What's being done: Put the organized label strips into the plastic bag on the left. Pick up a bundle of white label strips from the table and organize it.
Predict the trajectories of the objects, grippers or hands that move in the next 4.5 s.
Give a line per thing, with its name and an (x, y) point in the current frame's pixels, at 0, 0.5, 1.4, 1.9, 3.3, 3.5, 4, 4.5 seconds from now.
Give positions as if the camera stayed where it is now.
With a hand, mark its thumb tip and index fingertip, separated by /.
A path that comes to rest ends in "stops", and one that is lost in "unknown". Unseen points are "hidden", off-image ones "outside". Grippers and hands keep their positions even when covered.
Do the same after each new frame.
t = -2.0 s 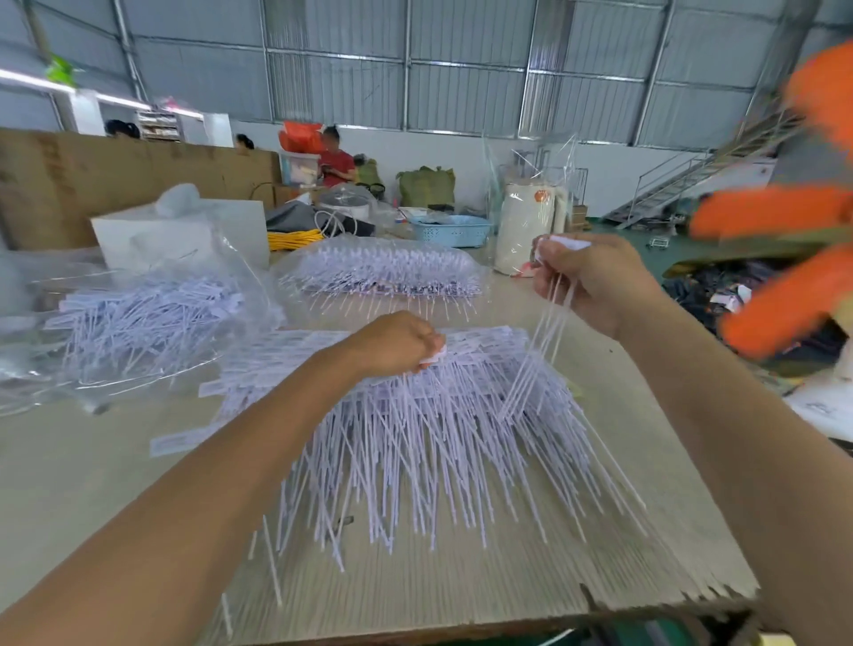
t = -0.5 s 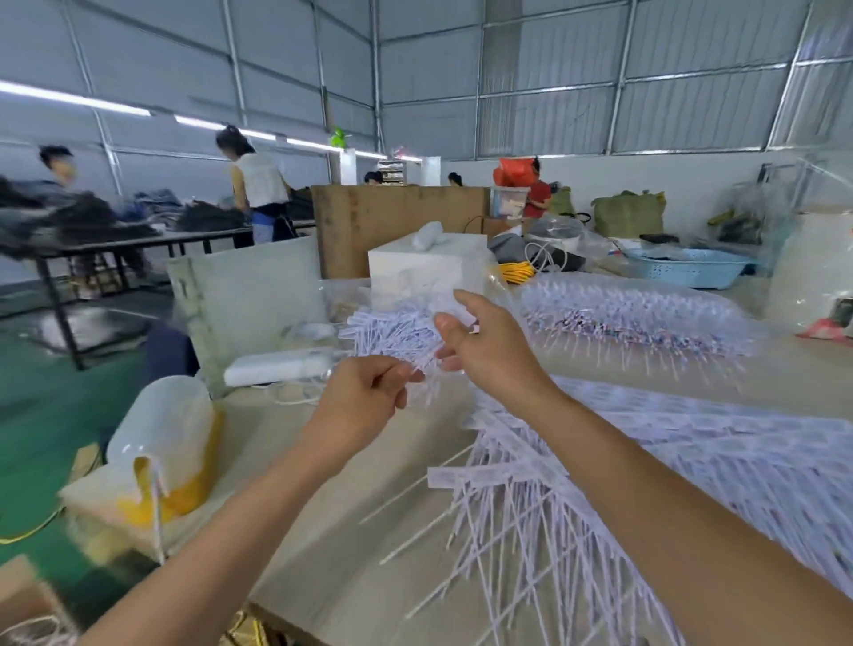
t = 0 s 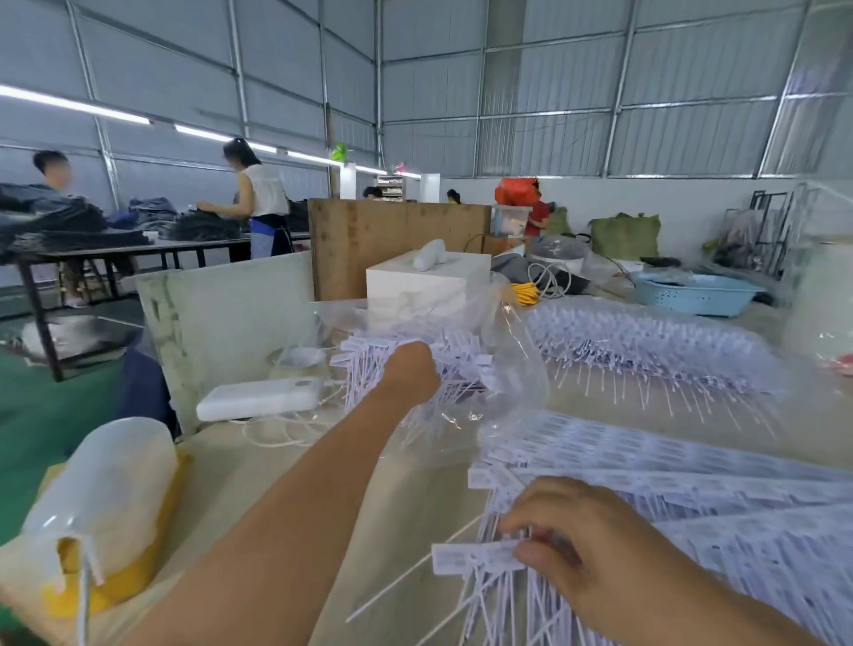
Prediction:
bundle of white label strips: hidden (453, 405) (793, 564) outside (825, 481) (831, 490) (847, 488) outside
left hand: (418, 366)/(423, 377) (447, 385)/(432, 379) (732, 555)/(733, 534) outside (807, 472)/(794, 464) (789, 448)/(763, 479) (815, 455)/(810, 498) (840, 487)/outside
right hand: (498, 528)/(478, 519) (492, 492)/(470, 481) (789, 592)/(818, 607) outside (839, 487)/(826, 500) (827, 479)/(832, 497) outside outside

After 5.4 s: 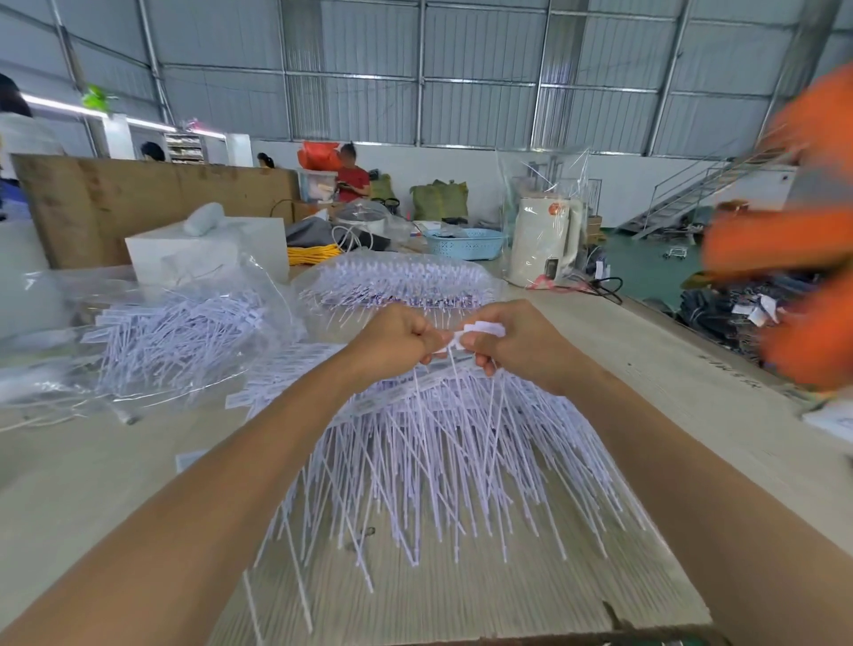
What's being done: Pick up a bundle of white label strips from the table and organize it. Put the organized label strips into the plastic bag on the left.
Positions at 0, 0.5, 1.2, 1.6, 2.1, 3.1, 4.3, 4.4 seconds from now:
bundle of white label strips: (467, 341) (534, 337) (463, 327) (468, 314) (514, 312) (470, 313) (148, 328) (159, 319)
left hand: (451, 332)/(435, 360) (441, 348)/(433, 365) (438, 336)/(443, 313) (450, 294)/(448, 318) (435, 309)/(416, 326) (455, 287)/(444, 297) (121, 339)/(124, 349) (155, 331)/(157, 340)
right hand: (464, 333)/(465, 343) (531, 331)/(524, 331) (461, 318)/(460, 319) (462, 308)/(462, 305) (506, 302)/(506, 305) (459, 286)/(466, 286) (170, 342)/(171, 313) (179, 354)/(166, 339)

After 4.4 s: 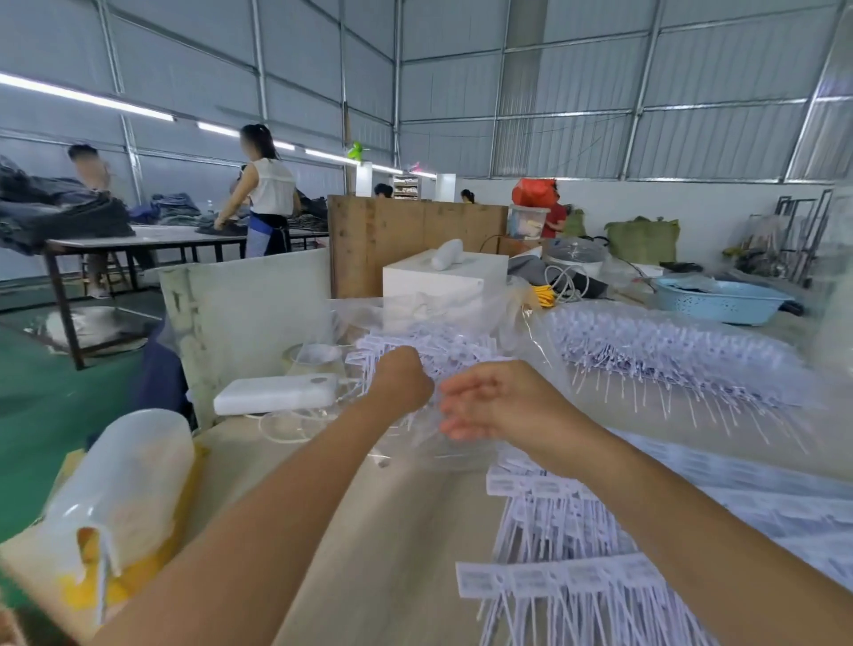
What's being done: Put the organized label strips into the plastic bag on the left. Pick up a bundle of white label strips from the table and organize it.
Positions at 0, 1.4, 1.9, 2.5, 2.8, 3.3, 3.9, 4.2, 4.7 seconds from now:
left hand: (414, 371)/(418, 383) outside/(840, 507) outside outside outside outside outside outside outside
right hand: (452, 414)/(440, 393) outside outside outside outside outside outside outside outside

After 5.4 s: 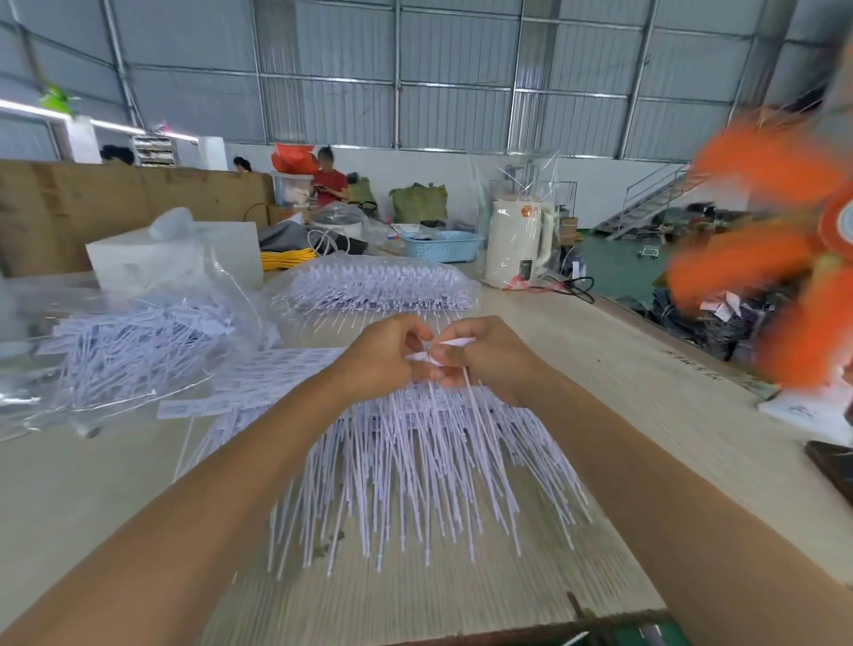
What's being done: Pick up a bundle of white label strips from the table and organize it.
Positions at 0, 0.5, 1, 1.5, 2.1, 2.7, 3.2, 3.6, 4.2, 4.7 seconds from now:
bundle of white label strips: (446, 357) (443, 356) (498, 339) (460, 350) (445, 350) (455, 354) (489, 319) (447, 345) (448, 340) (531, 279)
left hand: (444, 372)/(433, 344) (432, 344)/(427, 367) (413, 348)/(406, 365) (427, 364)/(438, 365) (440, 365)/(430, 375) (435, 337)/(432, 357) (422, 370)/(443, 364) (434, 364)/(421, 367) (431, 338)/(427, 357) (420, 338)/(408, 368)
right hand: (431, 350)/(431, 353) (444, 347)/(445, 350) (496, 337)/(486, 335) (446, 330)/(449, 335) (446, 349)/(439, 336) (482, 338)/(468, 323) (467, 319)/(466, 306) (447, 349)/(447, 342) (441, 332)/(441, 315) (510, 273)/(519, 258)

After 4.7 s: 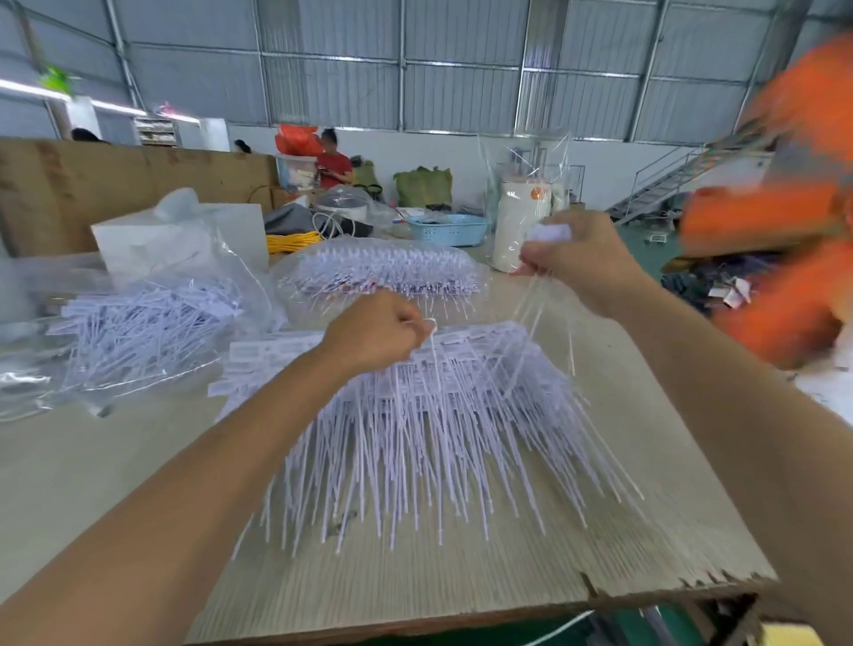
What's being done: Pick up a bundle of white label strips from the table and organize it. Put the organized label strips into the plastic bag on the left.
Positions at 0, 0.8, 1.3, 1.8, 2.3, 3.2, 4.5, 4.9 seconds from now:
bundle of white label strips: (546, 260) (442, 270) (236, 298) (126, 313) hidden hidden hidden hidden
bundle of white label strips: hidden hidden hidden hidden hidden (426, 369) (441, 328) (448, 328)
left hand: (432, 320)/(420, 350) (426, 298)/(434, 330) (220, 336)/(221, 370) (92, 316)/(97, 324) (142, 317)/(130, 308) (424, 367)/(414, 357) (425, 324)/(430, 341) (447, 336)/(439, 313)
right hand: (525, 254)/(533, 239) (433, 235)/(432, 229) (228, 279)/(225, 261) (143, 334)/(147, 309) (254, 348)/(242, 350) (463, 363)/(453, 359) (491, 290)/(493, 288) (452, 320)/(455, 318)

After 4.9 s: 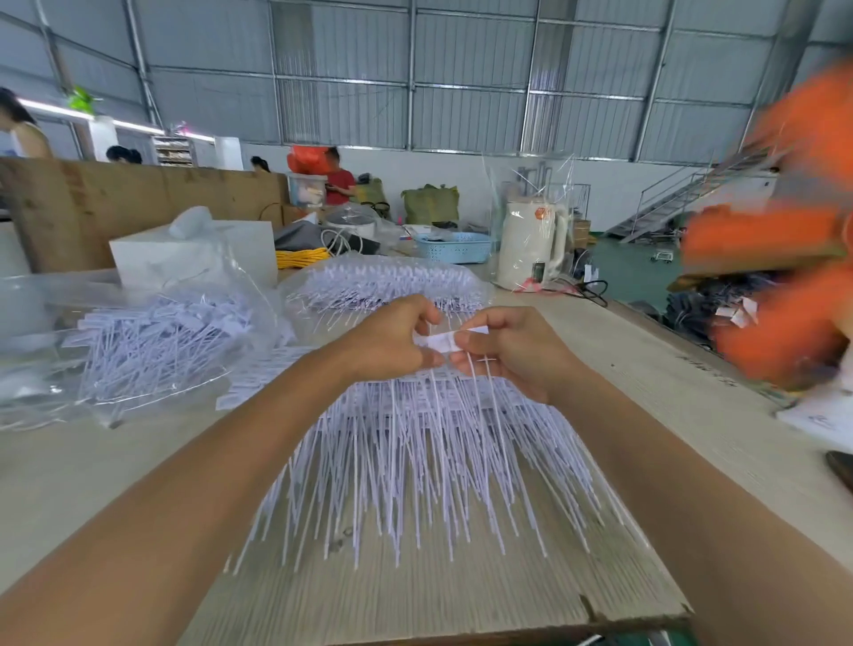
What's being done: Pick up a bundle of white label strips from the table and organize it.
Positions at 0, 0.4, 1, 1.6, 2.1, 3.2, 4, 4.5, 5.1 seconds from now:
bundle of white label strips: (450, 346) (460, 349) (498, 323) (455, 341) (436, 334) (531, 251) (452, 322) (454, 311) (520, 313)
left hand: (449, 354)/(442, 332) (446, 336)/(435, 360) (417, 346)/(431, 362) (432, 327)/(424, 355) (421, 328)/(424, 341) (374, 311)/(364, 341) (426, 314)/(411, 339) (441, 296)/(431, 318) (441, 275)/(438, 296)
right hand: (455, 339)/(457, 337) (462, 343)/(460, 350) (490, 307)/(495, 307) (458, 329)/(452, 327) (447, 325)/(437, 320) (505, 241)/(505, 245) (449, 324)/(445, 315) (445, 312)/(453, 310) (496, 304)/(497, 299)

